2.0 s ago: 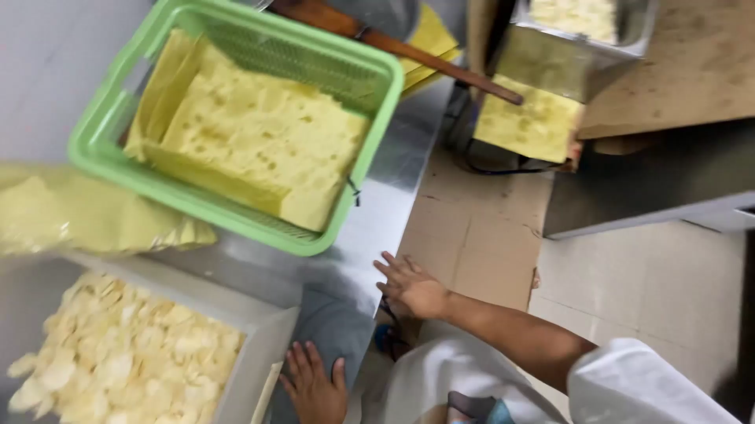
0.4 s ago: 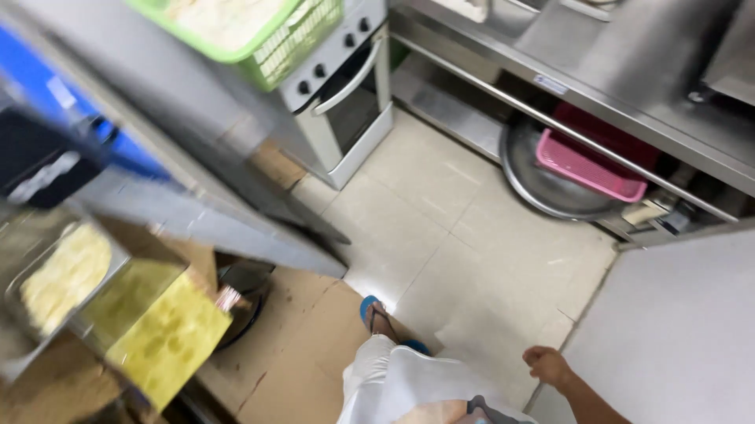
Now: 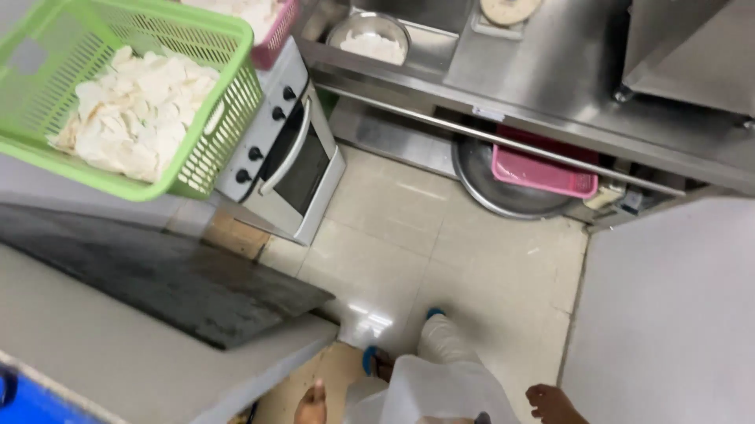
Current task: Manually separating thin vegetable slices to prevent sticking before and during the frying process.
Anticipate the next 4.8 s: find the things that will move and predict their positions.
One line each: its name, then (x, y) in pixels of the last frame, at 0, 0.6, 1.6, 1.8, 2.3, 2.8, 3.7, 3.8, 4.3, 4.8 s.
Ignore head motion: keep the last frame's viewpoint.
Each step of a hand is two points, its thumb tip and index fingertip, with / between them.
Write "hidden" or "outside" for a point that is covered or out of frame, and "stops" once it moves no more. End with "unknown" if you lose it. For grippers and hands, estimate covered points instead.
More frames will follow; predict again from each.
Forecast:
bunch of white vegetable slices: hidden hidden hidden (219, 145) (206, 140) (142, 42) (121, 14) (118, 10) (127, 10) outside
left hand: (319, 378)/(325, 391) (281, 180)/(277, 180) (96, 160)/(58, 158) (91, 144)/(61, 141) (169, 128)/(151, 115) (116, 23)/(117, 31) outside outside outside outside
right hand: (537, 400)/(521, 388) (488, 168)/(487, 172) (189, 91)/(189, 92) (227, 136)/(226, 122) (198, 129)/(187, 136) (121, 16)/(119, 23) outside/(144, 0) outside outside outside

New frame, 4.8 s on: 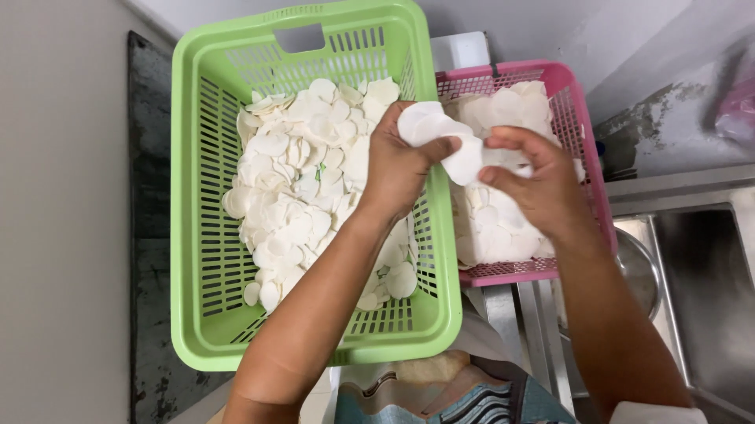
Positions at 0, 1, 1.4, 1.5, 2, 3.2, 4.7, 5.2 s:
bunch of white vegetable slices: (441, 139) (471, 122) (480, 123) (483, 122) (520, 133) (483, 130) (489, 131) (486, 110)
left hand: (455, 138)/(431, 113) (492, 119)/(490, 111) (499, 121)/(500, 114) (499, 125)/(489, 116) (517, 161)/(512, 146) (479, 146)/(470, 139) (490, 126)/(488, 121) (510, 113)/(485, 88)
right hand: (478, 176)/(495, 128) (526, 128)/(534, 125) (546, 116)/(544, 113) (561, 122)/(553, 123) (549, 121)/(546, 126) (499, 117)/(496, 108) (560, 87)/(559, 105) (524, 83)/(539, 112)

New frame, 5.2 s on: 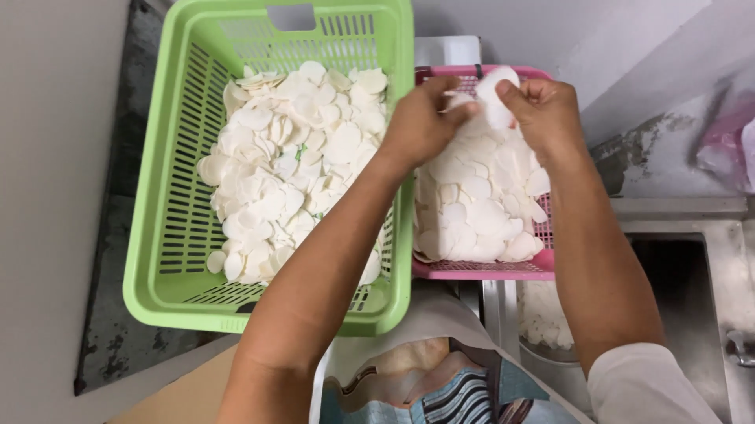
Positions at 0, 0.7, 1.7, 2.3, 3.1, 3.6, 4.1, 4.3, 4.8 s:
bunch of white vegetable slices: hidden hidden (397, 135) (469, 150) (453, 144) (459, 128) (468, 140) (466, 153) (510, 142)
left hand: (478, 107)/(461, 82) (307, 222)/(299, 175) (396, 129)/(395, 101) (478, 149)/(475, 124) (461, 138)/(457, 114) (476, 124)/(472, 107) (478, 135)/(478, 115) (486, 128)/(479, 119) (479, 147)/(481, 136)
right hand: (499, 82)/(511, 112) (479, 118)/(505, 107) (436, 129)/(439, 119) (576, 201)/(592, 182) (497, 112)/(510, 115) (499, 117)/(504, 117) (497, 132)/(501, 116) (480, 161)/(489, 134) (505, 148)/(514, 149)

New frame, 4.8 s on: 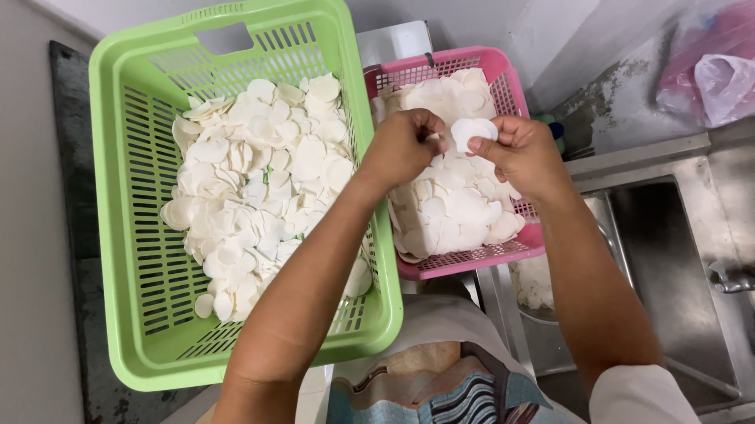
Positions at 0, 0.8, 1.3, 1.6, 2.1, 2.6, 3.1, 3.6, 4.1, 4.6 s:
bunch of white vegetable slices: hidden hidden hidden (224, 138) (256, 142) (411, 152) (417, 160) (405, 130) (407, 135) (424, 143)
left hand: (442, 144)/(443, 132) (229, 156)/(229, 151) (260, 168)/(222, 131) (215, 163)/(211, 144) (248, 145)/(246, 121) (407, 144)/(402, 138) (416, 155)/(417, 143) (405, 120)/(407, 113) (408, 126)/(408, 121) (426, 156)/(416, 132)
right hand: (468, 141)/(477, 140) (636, 202)/(613, 220) (557, 255)/(569, 254) (571, 262)/(578, 257) (464, 191)/(468, 173) (437, 152)/(435, 138) (471, 132)/(478, 140) (458, 159)/(461, 153) (475, 142)/(468, 158) (573, 205)/(580, 194)

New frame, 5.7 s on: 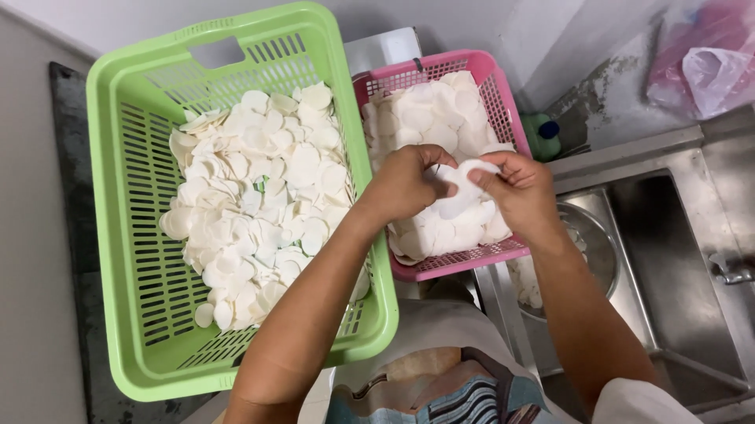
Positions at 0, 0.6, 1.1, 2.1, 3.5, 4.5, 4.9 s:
bunch of white vegetable slices: (462, 186) (451, 193) (448, 199) (503, 227) hidden hidden hidden
bunch of white vegetable slices: hidden hidden hidden hidden (213, 166) (214, 161) (292, 177)
left hand: (450, 192)/(453, 174) (446, 190)/(448, 175) (435, 185)/(452, 182) (481, 218)/(519, 200) (188, 190)/(198, 165) (206, 160)/(188, 149) (287, 185)/(276, 173)
right hand: (476, 175)/(480, 161) (493, 198)/(494, 199) (587, 257)/(592, 264) (548, 244)/(536, 229) (530, 271)/(549, 260) (433, 249)/(435, 227) (291, 207)/(326, 160)

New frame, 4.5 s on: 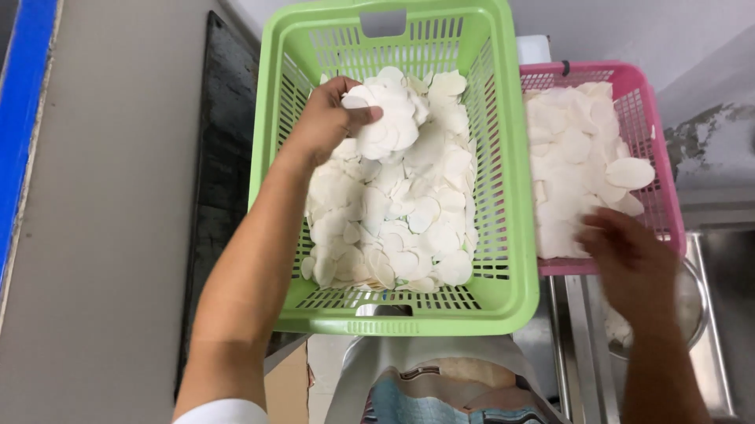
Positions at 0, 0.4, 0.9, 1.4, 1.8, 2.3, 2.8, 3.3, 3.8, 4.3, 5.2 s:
bunch of white vegetable slices: (385, 115) (466, 140) (525, 137) (508, 120) (501, 122) (496, 124) (499, 129) (526, 139) (553, 144) (561, 151) (594, 189)
few white vegetable slices: hidden hidden (587, 147) (613, 132) (605, 139) (626, 117) (600, 99) hidden hidden hidden hidden
left hand: (380, 113)/(365, 99) (461, 147)/(444, 136) (531, 139)/(511, 127) (508, 122)/(490, 112) (499, 125)/(483, 115) (496, 123)/(479, 114) (495, 130)/(473, 119) (528, 139)/(514, 121) (556, 143)/(541, 125) (566, 149)/(550, 132) (609, 202)/(593, 167)
right hand: (587, 235)/(592, 215) (465, 167)/(499, 130) (594, 138)/(596, 125) (612, 135)/(610, 139) (603, 140)/(609, 125) (620, 120)/(624, 120) (596, 109)/(620, 93) (599, 194)/(596, 189) (612, 184)/(613, 172) (614, 238)/(610, 216) (611, 182)/(639, 134)

